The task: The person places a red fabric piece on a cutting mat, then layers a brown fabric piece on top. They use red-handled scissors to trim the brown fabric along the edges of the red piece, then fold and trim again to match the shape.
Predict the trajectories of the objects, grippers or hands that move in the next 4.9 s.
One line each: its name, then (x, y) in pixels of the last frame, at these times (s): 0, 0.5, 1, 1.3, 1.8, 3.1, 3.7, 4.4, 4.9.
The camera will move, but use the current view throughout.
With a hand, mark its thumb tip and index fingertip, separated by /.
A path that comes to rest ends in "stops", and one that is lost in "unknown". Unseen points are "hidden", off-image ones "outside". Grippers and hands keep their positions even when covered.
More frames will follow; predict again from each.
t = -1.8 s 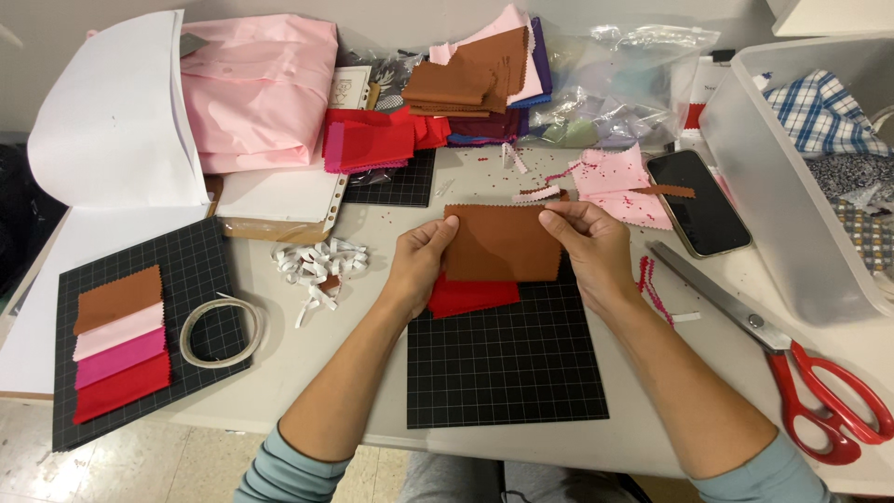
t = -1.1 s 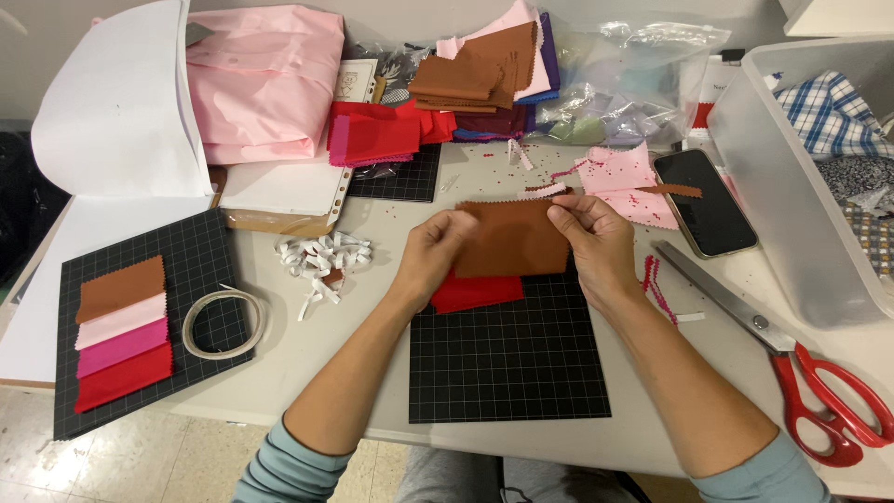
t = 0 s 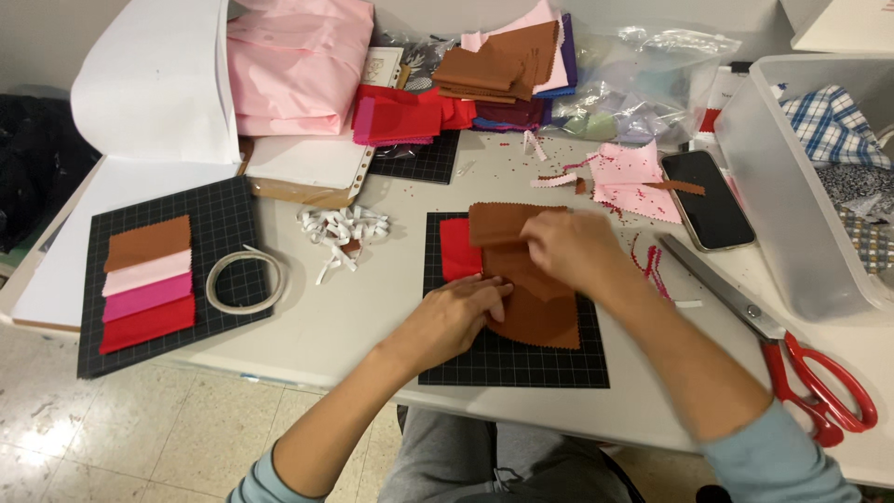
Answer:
brown fabric swatch with pinked edges: (511, 224) (506, 155) (507, 207) stops
brown fabric piece: (534, 296) (539, 308) (543, 355) (542, 344) (543, 351) (547, 355) (537, 301) stops
left hand: (485, 316)/(499, 317) (508, 360)/(519, 363) (500, 393)/(515, 407) (498, 403)/(510, 411) (596, 476)/(580, 378) (545, 442)/(542, 407) (502, 297)/(485, 280) (498, 293)/(506, 282) (498, 290)/(504, 279)
right hand: (533, 245)/(523, 231) (543, 169)/(529, 163) (555, 366)/(550, 287) (583, 408)/(567, 401) (583, 434)/(576, 424) (586, 402)/(582, 399) (554, 271)/(573, 283) (567, 286)/(568, 279) (566, 286)/(560, 275)

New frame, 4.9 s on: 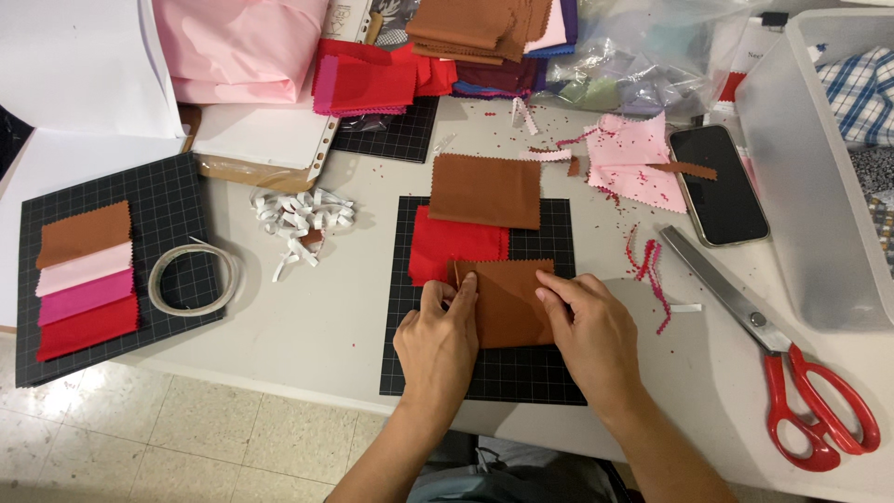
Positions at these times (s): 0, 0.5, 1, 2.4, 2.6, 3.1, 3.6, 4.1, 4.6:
brown fabric piece: (507, 302) (506, 301) (506, 301) (506, 303) (507, 304) (503, 309) (507, 314) (513, 318) (512, 321)
left hand: (466, 294)/(474, 281) (467, 291)/(471, 277) (465, 290)/(468, 273) (468, 292)/(464, 272) (471, 295)/(462, 271) (472, 325)/(456, 284) (474, 341)/(507, 309) (456, 350)/(529, 348) (478, 341)/(522, 330)
right hand: (543, 291)/(538, 276) (545, 292)/(539, 274) (545, 294)/(539, 274) (544, 296)/(540, 274) (547, 296)/(542, 274) (523, 332)/(552, 285) (530, 342)/(553, 283) (569, 367)/(561, 355) (560, 340)/(552, 344)

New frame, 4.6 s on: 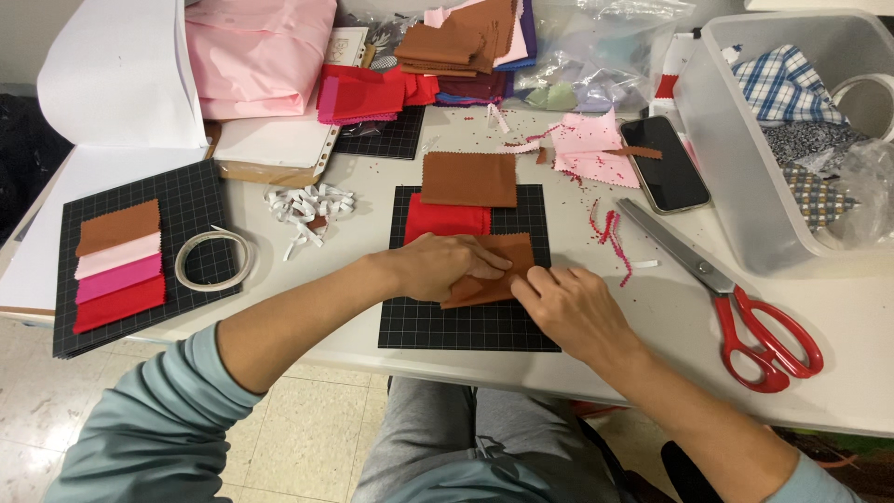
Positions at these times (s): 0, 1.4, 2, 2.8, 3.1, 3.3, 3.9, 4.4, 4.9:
left hand: (460, 287)/(498, 278) (464, 292)/(495, 286) (498, 282)/(511, 271) (497, 297)/(500, 270) (501, 307)/(503, 274) (504, 309)/(505, 276) (495, 298)/(497, 275) (491, 319)/(489, 291) (485, 317)/(490, 290)
right hand: (530, 283)/(524, 288) (522, 262)/(516, 236) (513, 236)/(485, 195) (622, 315)/(605, 281) (488, 254)/(467, 249) (479, 255)/(467, 252) (478, 251)/(459, 238) (459, 274)/(457, 243) (506, 230)/(503, 207)

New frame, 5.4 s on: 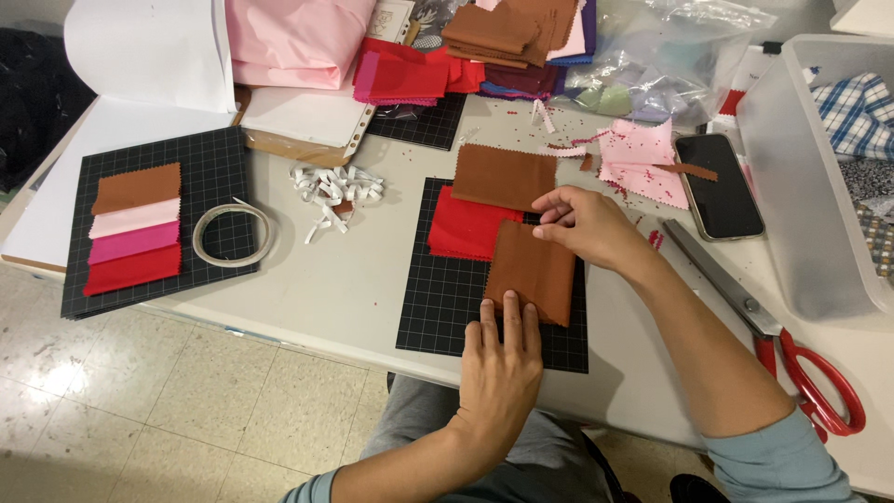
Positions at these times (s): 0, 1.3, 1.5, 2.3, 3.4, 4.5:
red-handled pinking shears: (765, 324) (765, 324) (765, 324) (767, 325) outside (569, 472)
left hand: (524, 341)/(527, 305) (524, 297)/(535, 284) (538, 292)/(538, 275) (554, 314)/(570, 253) (513, 305)/(534, 263) (528, 299)/(528, 300)
right hand: (536, 234)/(536, 213) (518, 233)/(519, 210) (523, 230)/(533, 209) (790, 396)/(806, 361) outside outside

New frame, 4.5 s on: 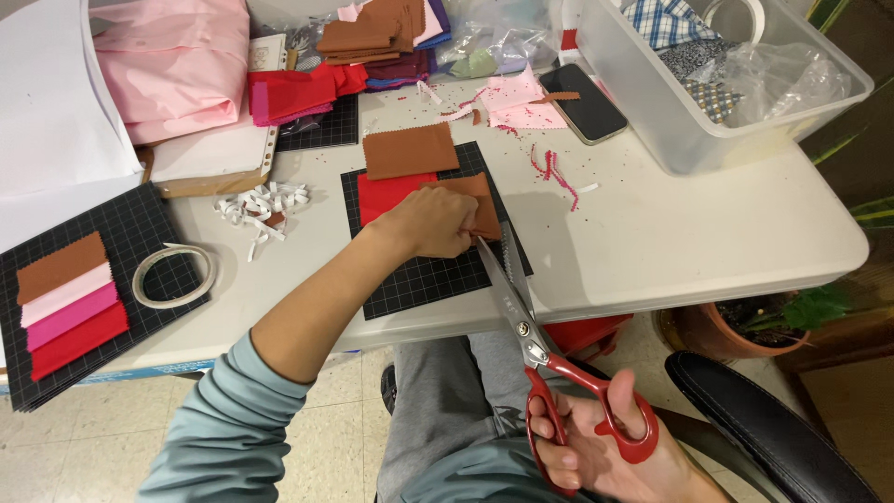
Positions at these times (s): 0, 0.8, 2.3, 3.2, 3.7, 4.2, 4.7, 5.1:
red-handled pinking shears: (532, 347) (524, 334) (516, 315) (519, 314) (505, 290) (508, 288) (508, 291) (503, 295)
left hand: (458, 234)/(458, 235) (466, 238)/(454, 233) (450, 220)/(457, 198) stops
right hand: (631, 371)/(532, 419) (622, 350)/(528, 402) (621, 343)/(502, 371) (624, 341)/(507, 375) (604, 310)/(491, 347) (600, 314)/(506, 350) (581, 319)/(512, 358) (559, 326)/(516, 361)

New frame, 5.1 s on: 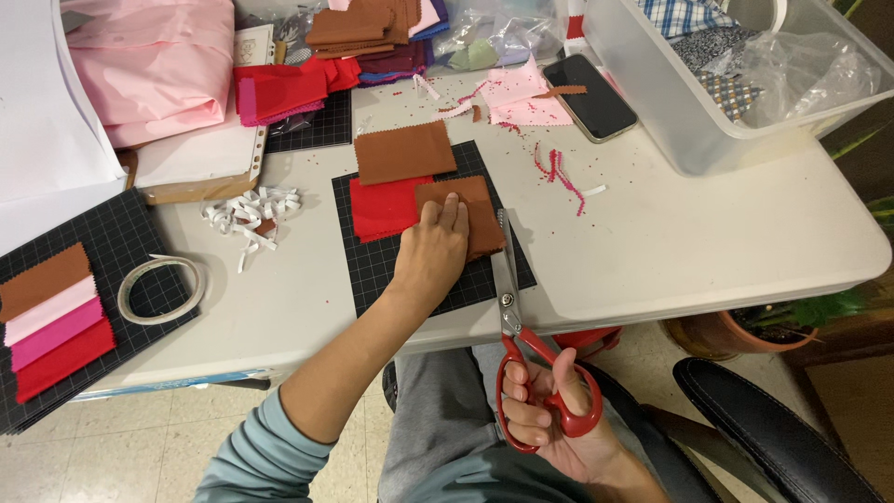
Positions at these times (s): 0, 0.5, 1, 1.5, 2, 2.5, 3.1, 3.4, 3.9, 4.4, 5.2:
brown fabric piece: (464, 218) (462, 217) (460, 218) (460, 218) (461, 237) (460, 247) (460, 246) (461, 243) (456, 244) (453, 240) (463, 226)
red-handled pinking shears: (510, 319) (503, 297) (501, 277) (497, 281) (502, 312) (494, 297) (504, 289) (618, 227) (644, 190) (636, 183) (608, 164)
left hand: (452, 228)/(457, 202) (448, 231)/(456, 203) (448, 231)/(457, 202) (447, 231)/(457, 203) (454, 247)/(461, 218) (448, 258)/(460, 232) (445, 258)/(457, 233) (440, 257)/(457, 235) (464, 282)/(477, 271) (482, 271)/(477, 287) (462, 243)/(465, 251)
right hand: (569, 348)/(523, 384) (600, 318)/(505, 365) (587, 298)/(506, 345) (558, 307)/(514, 345) (579, 346)/(510, 378) (580, 317)/(496, 357) (555, 335)/(521, 362) (620, 295)/(627, 277) (673, 258)/(676, 222) (696, 244)/(685, 201) (465, 197)/(482, 157)

